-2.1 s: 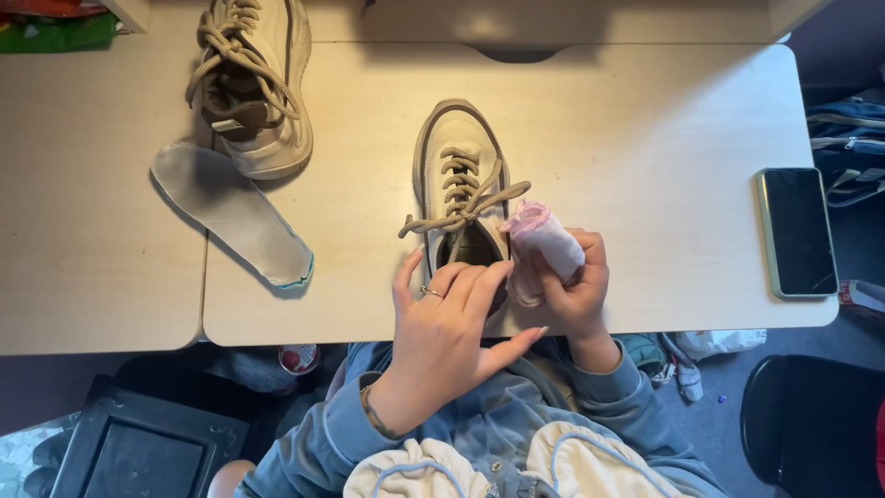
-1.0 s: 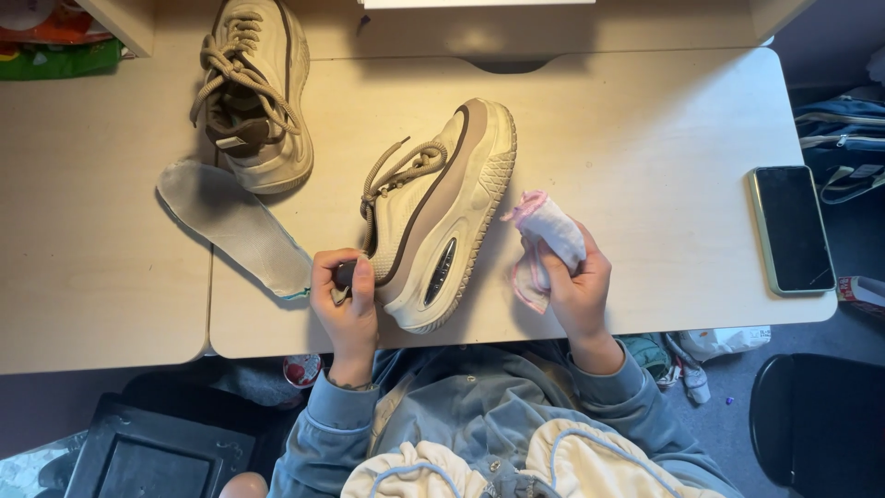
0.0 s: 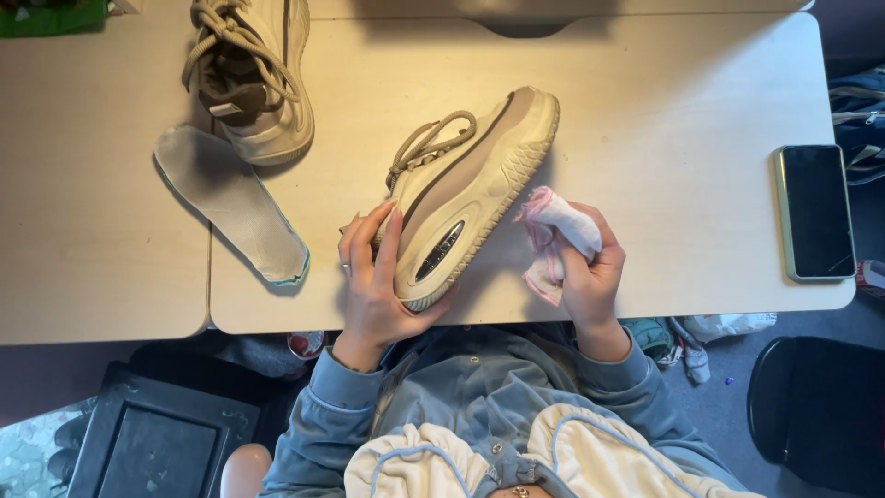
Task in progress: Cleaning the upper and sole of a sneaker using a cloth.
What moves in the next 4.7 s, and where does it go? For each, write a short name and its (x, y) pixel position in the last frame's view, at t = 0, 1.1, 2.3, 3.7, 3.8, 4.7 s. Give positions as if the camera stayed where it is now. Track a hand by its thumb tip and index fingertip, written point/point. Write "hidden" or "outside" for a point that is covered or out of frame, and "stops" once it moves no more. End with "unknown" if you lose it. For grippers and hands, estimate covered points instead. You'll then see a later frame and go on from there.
beige and brown sneaker: (458, 194) (477, 196) (480, 193) (469, 130) stops
white cloth with pink trim: (556, 239) (463, 242) (479, 244) (459, 235) (466, 238) (476, 251)
left hand: (463, 284)/(398, 211) (466, 303)/(410, 225) (391, 246)/(411, 220) (396, 209)/(391, 178) (397, 211)/(390, 182) (409, 209)/(399, 185)
right hand: (556, 231)/(554, 216) (460, 262)/(452, 247) (473, 259)/(467, 242) (453, 263)/(433, 254) (444, 264)/(425, 258) (437, 276)/(424, 271)

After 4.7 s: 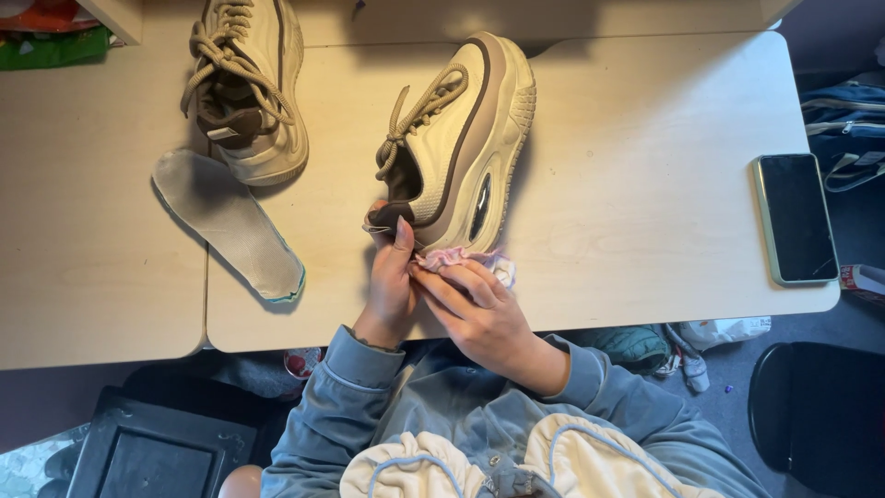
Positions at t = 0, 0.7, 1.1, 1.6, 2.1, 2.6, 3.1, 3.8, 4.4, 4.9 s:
beige and brown sneaker: (458, 148) (452, 148) (446, 146) (449, 150) (451, 152) (468, 165) (471, 165) (469, 164) (472, 165) (469, 173)
white cloth with pink trim: (465, 263) (460, 264) (460, 255) (476, 213) (465, 212) (441, 250) (435, 249) (438, 231) (438, 232) (482, 192)
left hand: (399, 223)/(389, 201) (390, 219)/(386, 197) (387, 218)/(383, 192) (383, 217)/(378, 191) (409, 210)/(366, 182) (413, 222)/(375, 182) (396, 216)/(381, 179) (392, 217)/(384, 179) (394, 217)/(382, 180) (467, 258)/(354, 203)
right hand: (428, 288)/(414, 284) (433, 291)/(425, 293) (446, 288)/(432, 290) (497, 217)/(468, 210) (482, 229)/(453, 222) (452, 261)/(426, 257) (433, 271)/(411, 266) (450, 251)/(424, 242) (451, 253)/(429, 238) (495, 217)/(477, 188)

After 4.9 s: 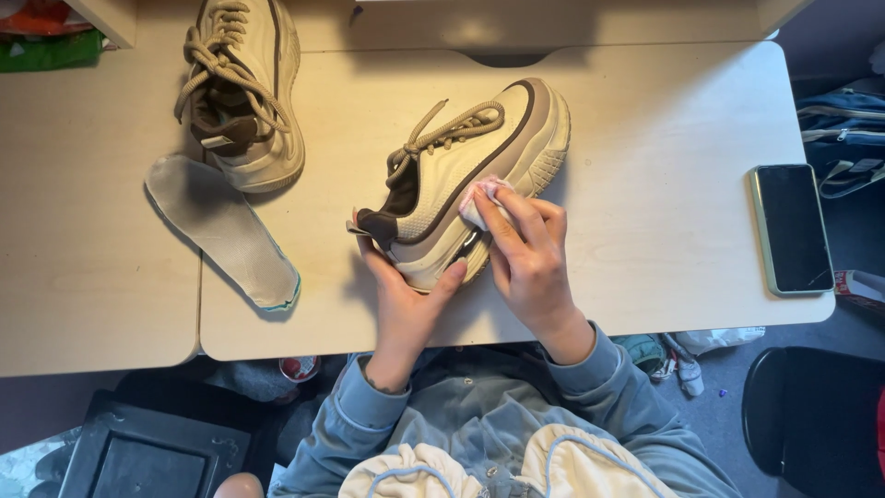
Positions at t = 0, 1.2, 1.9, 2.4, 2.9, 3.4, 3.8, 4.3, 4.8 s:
beige and brown sneaker: (469, 180) (457, 206) (457, 207) (444, 196) stops
white cloth with pink trim: (483, 201) (523, 191) (523, 203) (559, 181) (540, 212) (566, 183) (537, 199) (552, 182) (555, 188)
left hand: (466, 267)/(352, 209) (414, 262)/(340, 192) (414, 262)/(342, 192) (390, 232)/(329, 183) (352, 202)/(286, 162) (487, 236)/(498, 197) stops
right hand: (495, 225)/(477, 196) (538, 213)/(514, 184) (531, 230)/(498, 210) (579, 196)/(553, 168) (559, 224)/(531, 199) (583, 194)/(559, 161) (557, 207)/(523, 192) (571, 194)/(545, 175) (571, 197)/(548, 181)

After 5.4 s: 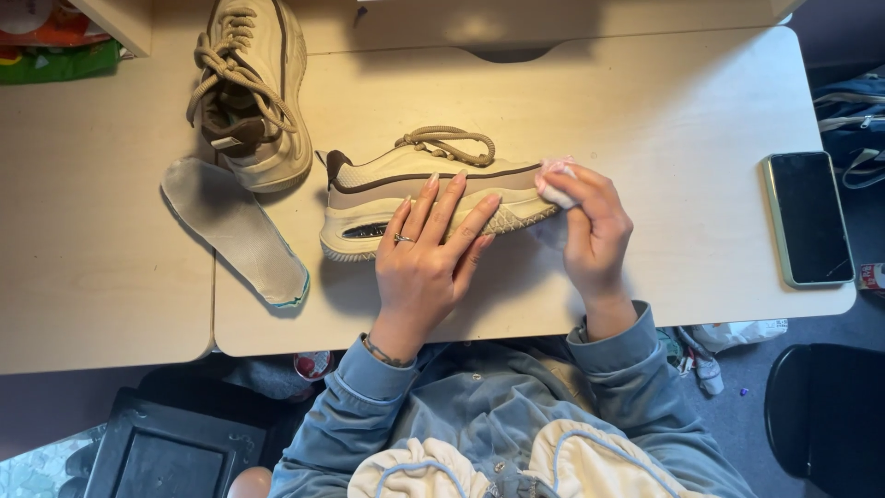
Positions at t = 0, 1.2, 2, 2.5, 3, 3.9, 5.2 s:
white cloth with pink trim: (556, 187) (546, 190) (551, 190) (561, 213) (543, 208) (539, 215) (527, 213)
left hand: (490, 236)/(499, 198) (492, 240)/(500, 203) (492, 241)/(500, 204) (491, 241)/(499, 204) (491, 242)/(499, 203) (493, 243)/(498, 203) (402, 231)/(377, 178)
right hand: (577, 198)/(551, 177) (562, 208)/(545, 182) (564, 208)/(543, 183) (570, 195)/(554, 169) (548, 245)/(532, 205) (545, 234)/(521, 214) (543, 229)/(515, 204)

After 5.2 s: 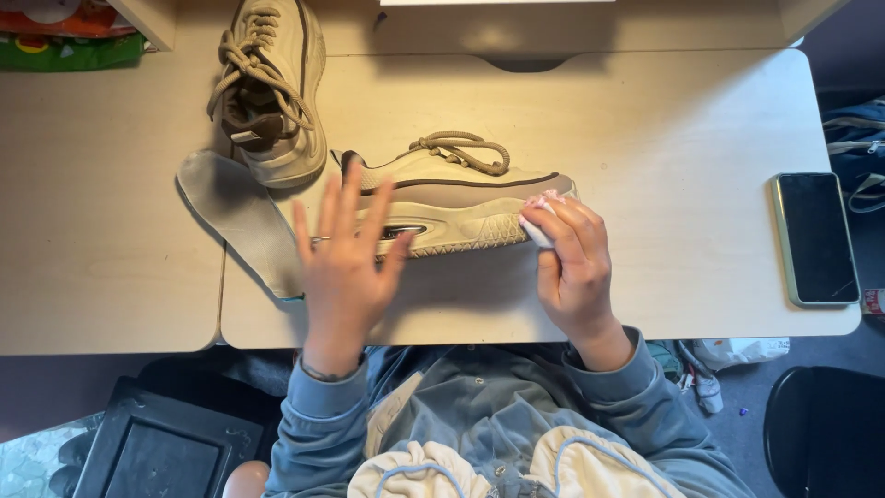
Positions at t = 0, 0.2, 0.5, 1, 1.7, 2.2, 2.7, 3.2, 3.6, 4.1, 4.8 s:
white cloth with pink trim: (539, 220) (539, 217) (518, 220) (539, 204) (478, 225) (389, 239) (373, 237) (487, 235) (500, 194) (430, 231) (415, 222)
left hand: (415, 231)/(392, 178) (351, 234)/(344, 189) (346, 231)/(350, 188) (347, 231)/(353, 191) (344, 234)/(340, 186) (306, 271)/(336, 189) (302, 240)/(328, 186) (338, 227)/(344, 190) (336, 235)/(326, 185) (333, 233)/(308, 184) (363, 250)/(339, 188)
right hand: (554, 237)/(528, 210) (550, 229)/(527, 200) (514, 238)/(488, 210) (557, 221)/(534, 192) (476, 237)/(464, 206) (347, 256)/(341, 237) (356, 253)/(347, 235) (499, 256)/(486, 219) (504, 211)/(501, 183) (359, 242)/(348, 227) (377, 241)/(361, 224)

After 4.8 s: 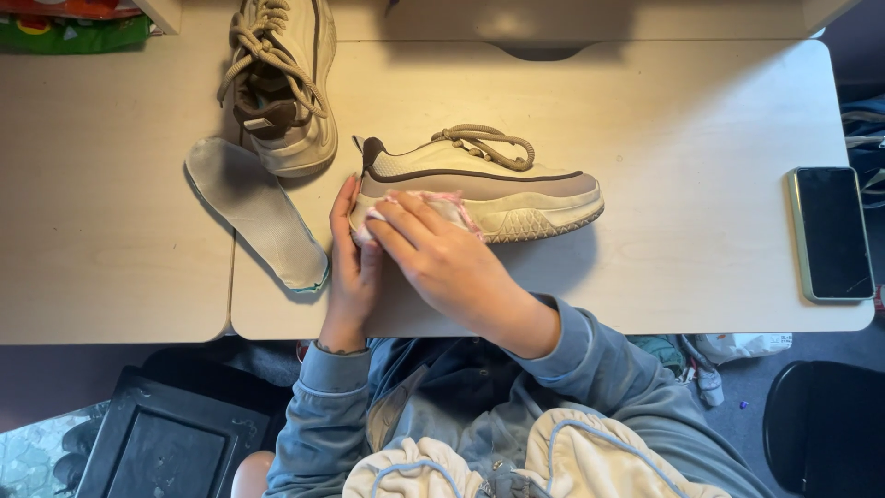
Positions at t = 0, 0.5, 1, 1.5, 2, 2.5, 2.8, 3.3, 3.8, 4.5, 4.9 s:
beige and brown sneaker: (476, 191) (471, 192) (474, 199) (579, 193) (535, 207) (500, 210) (490, 208) (481, 209) (497, 199) (518, 198) (502, 200)
white cloth with pink trim: (429, 216) (571, 224) (586, 241) (727, 209) (618, 209) (571, 189) (567, 186) (563, 213) (542, 210) (471, 244) (466, 241)
left hand: (374, 244)/(347, 181) (374, 236)/(357, 183) (375, 239)/(355, 186) (442, 255)/(436, 197) (463, 293)/(435, 177) (488, 251)/(452, 152) (470, 251)/(446, 153) (433, 247)/(419, 157) (429, 270)/(425, 170) (410, 274)/(425, 209) (378, 285)/(394, 217)
right hand: (389, 235)/(373, 218) (577, 221)/(568, 188) (604, 202)/(583, 181) (752, 204)/(775, 157) (605, 219)/(596, 165) (528, 181)/(512, 156) (534, 147)/(509, 145) (576, 177)/(522, 158) (507, 191)/(486, 174) (461, 262)/(465, 223) (483, 240)/(464, 228)

